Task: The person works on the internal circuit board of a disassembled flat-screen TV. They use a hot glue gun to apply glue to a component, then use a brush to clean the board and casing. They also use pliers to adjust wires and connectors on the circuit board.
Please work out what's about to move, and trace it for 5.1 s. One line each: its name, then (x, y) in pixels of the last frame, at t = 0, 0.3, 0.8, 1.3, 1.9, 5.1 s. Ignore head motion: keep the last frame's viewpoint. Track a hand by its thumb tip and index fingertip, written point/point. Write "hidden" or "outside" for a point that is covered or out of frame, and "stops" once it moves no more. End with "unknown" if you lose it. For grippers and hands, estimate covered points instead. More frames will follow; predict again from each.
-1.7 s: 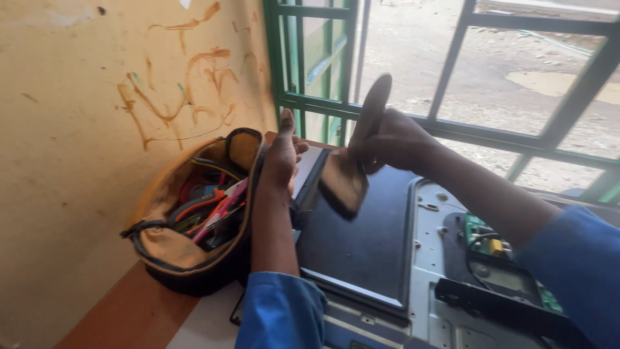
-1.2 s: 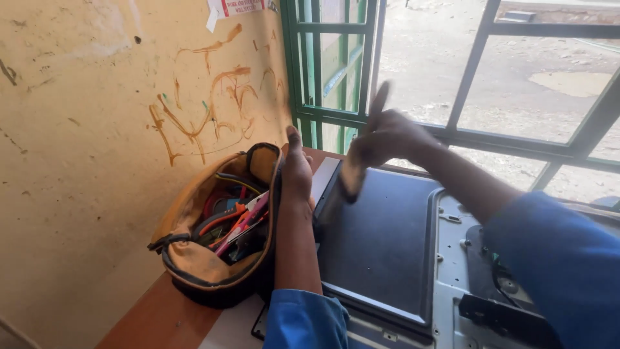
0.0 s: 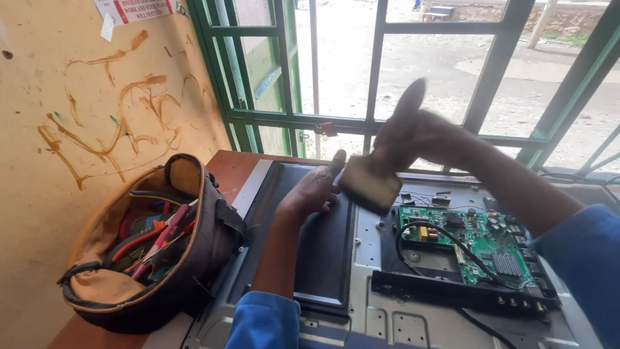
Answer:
wooden-handled paintbrush: (384, 157) (373, 159) (368, 186) (379, 159) (382, 155) outside
left hand: (340, 145)/(337, 174) (350, 138)/(347, 166) (351, 138)/(348, 166) (346, 139)/(347, 165) (343, 138)/(341, 163) (377, 199)/(360, 187)
right hand: (375, 148)/(378, 151) (357, 170)/(366, 161) (345, 190)/(352, 186) (361, 167)/(370, 160) (374, 156)/(381, 152) outside

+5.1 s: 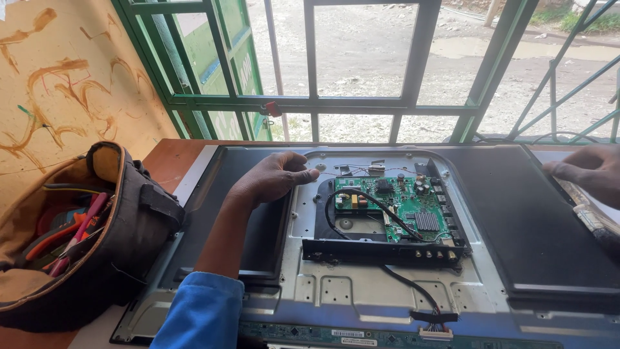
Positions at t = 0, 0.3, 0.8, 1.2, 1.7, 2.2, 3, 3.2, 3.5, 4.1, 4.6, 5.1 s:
wooden-handled paintbrush: (579, 202) (593, 212) stops
left hand: (318, 173)/(306, 164) (318, 174)/(307, 163) (321, 185)/(308, 163) (312, 203)/(311, 163) (316, 198)/(318, 167) (342, 173)/(350, 167) (367, 180)/(368, 174) stops
right hand: (545, 163)/(558, 170) (465, 187)/(461, 199) (455, 189)/(451, 196) (453, 190)/(451, 195) (454, 168)/(450, 138) (427, 162)/(409, 146) (400, 155)/(399, 168) (400, 159)/(400, 172) stops

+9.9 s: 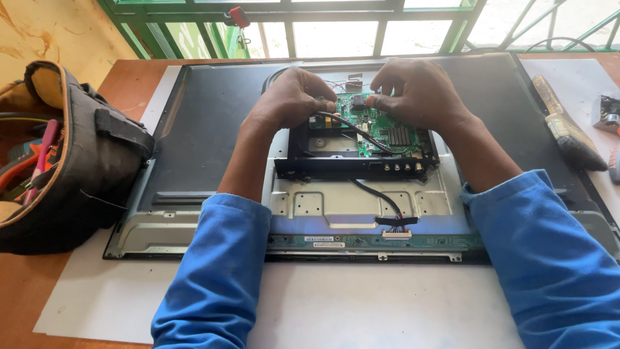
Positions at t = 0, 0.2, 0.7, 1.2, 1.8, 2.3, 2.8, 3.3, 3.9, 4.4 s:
left hand: (336, 107)/(337, 103) (340, 109)/(339, 96) (327, 99)/(332, 87) (326, 92)/(331, 83) (363, 156)/(365, 96) (350, 168)/(361, 99) (349, 167)/(360, 101) (317, 174)/(339, 94) (293, 179)/(295, 120) (326, 160)/(332, 109)
right hand: (366, 101)/(374, 90) (372, 96)/(370, 85) (407, 59)/(400, 59) (411, 93)/(406, 79) (407, 114)/(410, 103) (398, 130)/(396, 107) (389, 139)/(394, 110) (412, 173)/(399, 141) (414, 188)/(401, 157) (428, 130)/(424, 123)

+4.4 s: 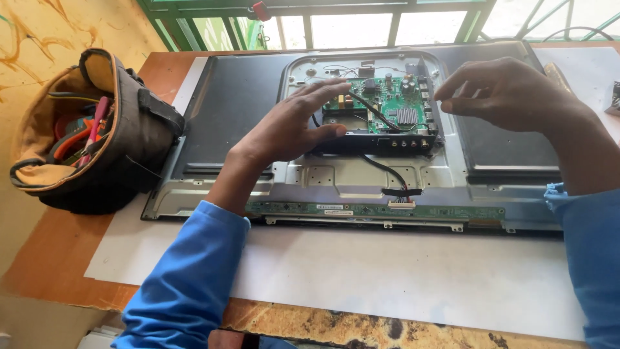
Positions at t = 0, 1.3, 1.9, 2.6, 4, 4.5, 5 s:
wooden-handled paintbrush: (556, 78) (586, 96) outside outside outside outside outside
small dark circuit module: (615, 98) (615, 98) (615, 98) (615, 98) outside (594, 74) outside
left hand: (345, 132)/(351, 86) (386, 117)/(365, 53) outside/(588, 142) (611, 160)/outside (615, 98)/(606, 84) (577, 83)/(576, 60) (613, 75)/(615, 36)
right hand: (441, 106)/(438, 101) (543, 101)/(550, 96) outside outside outside (616, 119)/outside outside

